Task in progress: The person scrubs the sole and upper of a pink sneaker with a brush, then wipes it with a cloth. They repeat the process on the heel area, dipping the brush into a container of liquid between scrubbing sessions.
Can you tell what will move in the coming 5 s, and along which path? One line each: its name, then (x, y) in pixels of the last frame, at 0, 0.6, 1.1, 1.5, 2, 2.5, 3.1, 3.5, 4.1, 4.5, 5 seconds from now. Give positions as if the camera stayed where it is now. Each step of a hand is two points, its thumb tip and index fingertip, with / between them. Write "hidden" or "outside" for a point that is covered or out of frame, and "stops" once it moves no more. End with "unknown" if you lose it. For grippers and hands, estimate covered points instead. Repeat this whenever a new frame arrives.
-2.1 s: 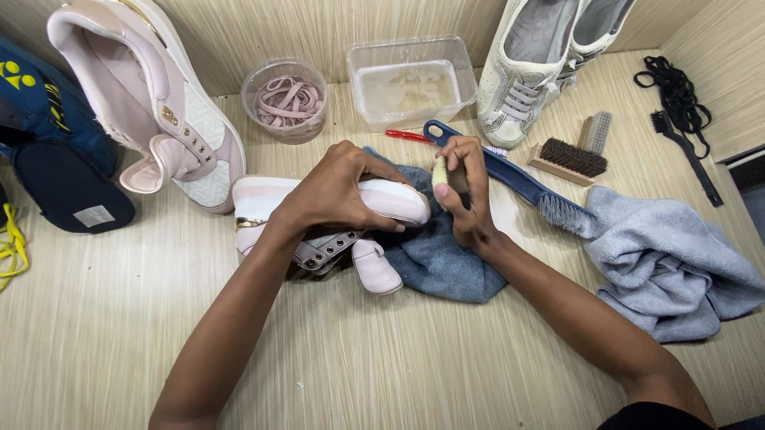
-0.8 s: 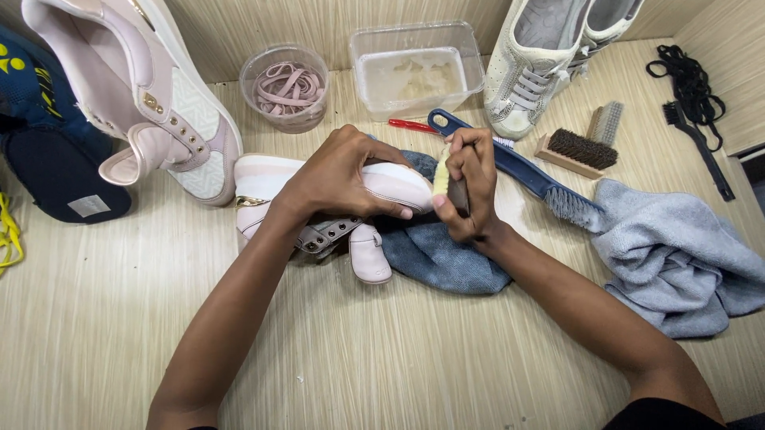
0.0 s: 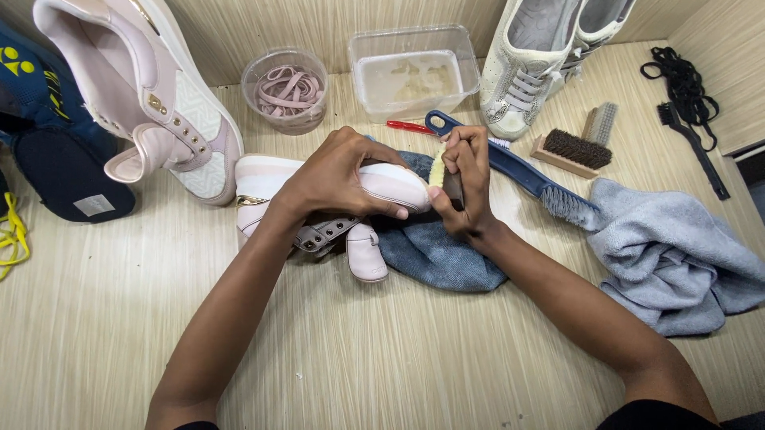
wooden brush with pale yellow bristles: (446, 176) (442, 173) (446, 189) (444, 194) (445, 190) (444, 202) (442, 177) (443, 193) (436, 222) (446, 180) (438, 200)
left hand: (408, 218)/(411, 177) (410, 221)/(414, 179) (407, 217)/(411, 175) (411, 219)/(413, 176) (413, 214)/(412, 174) (413, 216)/(413, 174) (409, 217)/(413, 176) (409, 218)/(411, 177) (410, 218)/(412, 178) (406, 212)/(413, 170) (394, 197)/(398, 151)
right hand: (433, 189)/(454, 176) (433, 190)/(451, 175) (430, 208)/(451, 194) (429, 214)/(449, 198) (431, 207)/(451, 194) (429, 225)/(448, 208) (438, 190)/(449, 181) (434, 208)/(448, 195) (420, 250)/(432, 227) (438, 202)/(444, 171) (425, 234)/(445, 195)

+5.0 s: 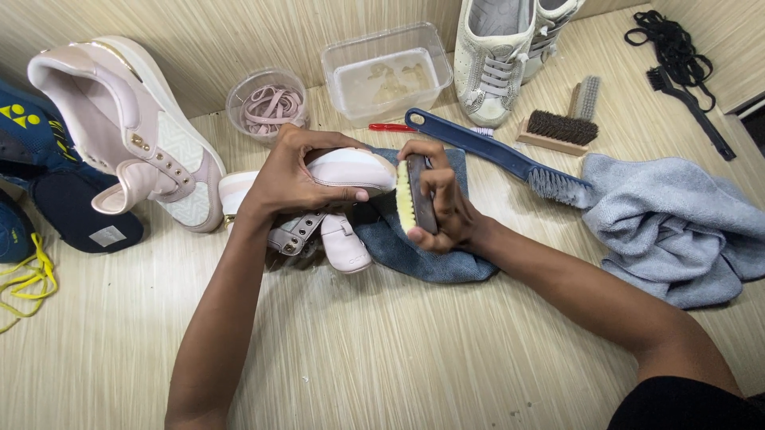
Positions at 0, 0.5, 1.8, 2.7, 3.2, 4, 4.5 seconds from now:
pink sneaker: (307, 201) (316, 209) (296, 239) (297, 204) (296, 205) (313, 201) (312, 201)
wooden brush with pale yellow bristles: (416, 197) (425, 170) (430, 236) (428, 167) (428, 156) (427, 180) (428, 173)
left hand: (371, 198)/(370, 154) (385, 213)/(387, 170) (374, 208)/(384, 168) (383, 249)/(384, 154) (371, 230)/(374, 177) (410, 210)/(387, 167) (412, 209)/(383, 167)
right hand: (406, 231)/(423, 191) (423, 197)/(443, 166) (377, 251)/(378, 204) (410, 179)/(418, 143) (414, 169)/(424, 135) (421, 203)/(424, 169) (410, 204)/(418, 154)

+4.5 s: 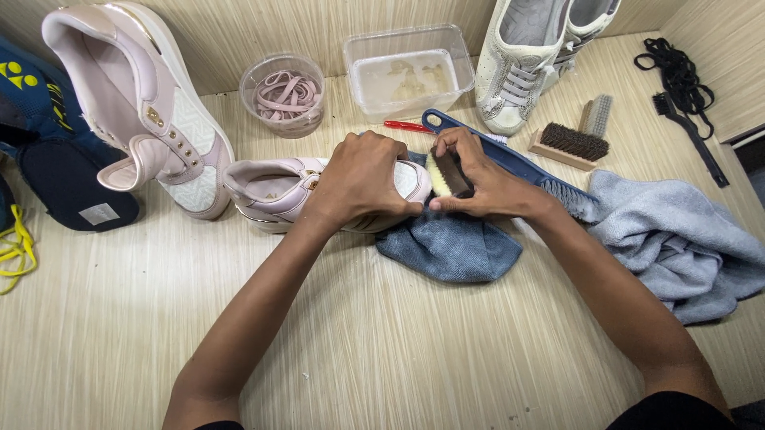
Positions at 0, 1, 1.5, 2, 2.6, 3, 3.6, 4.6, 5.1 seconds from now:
wooden brush with pale yellow bristles: (447, 174) (446, 192) (445, 198) (439, 168) (439, 167) (444, 186) (443, 183) (438, 172) (438, 187)
left hand: (429, 210)/(400, 164) (423, 194)/(401, 164) (410, 156)/(394, 163) (412, 156)/(395, 159) (410, 156)/(396, 159) stops
right hand: (426, 204)/(438, 154) (450, 235)/(455, 167) (452, 241)/(469, 179) (433, 208)/(469, 164) (432, 207)/(466, 160) (446, 228)/(474, 176) (442, 223)/(478, 182) (434, 210)/(472, 173) (438, 224)/(460, 181)

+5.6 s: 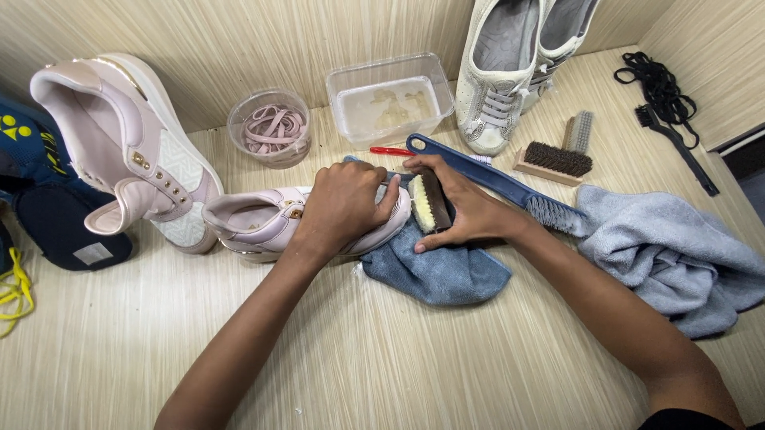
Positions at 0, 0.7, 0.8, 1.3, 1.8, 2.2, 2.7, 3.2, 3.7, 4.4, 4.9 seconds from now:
wooden brush with pale yellow bristles: (428, 202) (429, 195) (425, 188) (420, 200) (418, 170) (422, 197) (420, 185) (418, 177) (416, 211) (418, 206) (414, 192)
left hand: (392, 183)/(378, 185) (391, 182)/(378, 186) (393, 181)/(378, 186) (386, 175)/(373, 178) (390, 182)/(379, 184) (390, 183)/(378, 184) (391, 186)/(380, 189) (390, 186)/(380, 192) (382, 168)/(369, 179) (387, 178)/(375, 181) (383, 172)/(371, 180)
right hand: (413, 250)/(406, 162) (435, 239)/(419, 157) (420, 228)/(424, 163) (412, 240)/(436, 199) (408, 207)/(443, 177) (412, 244)/(451, 204) (408, 226)/(449, 191) (411, 216)/(448, 183) (413, 255)/(456, 214) (411, 246)/(458, 213) (411, 228)/(455, 208)

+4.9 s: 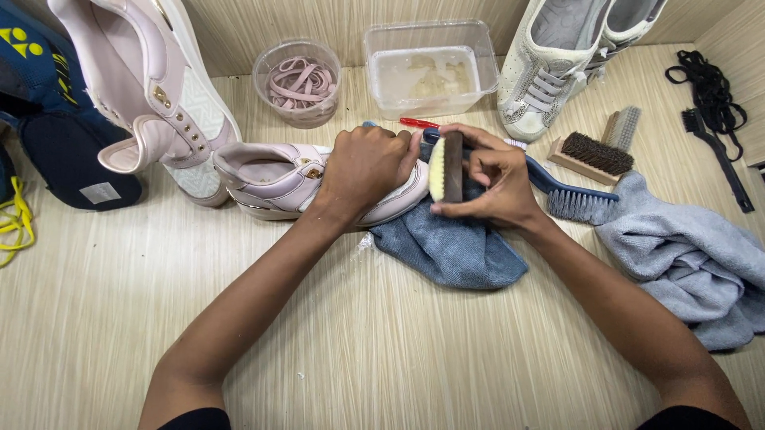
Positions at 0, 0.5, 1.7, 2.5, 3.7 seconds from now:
wooden brush with pale yellow bristles: (446, 168) (441, 168) (441, 158) (443, 152) (443, 169)
right hand: (437, 206)/(487, 190) (426, 207)/(473, 192) (427, 200)/(473, 186) (438, 188)/(482, 175) (430, 209)/(472, 194)

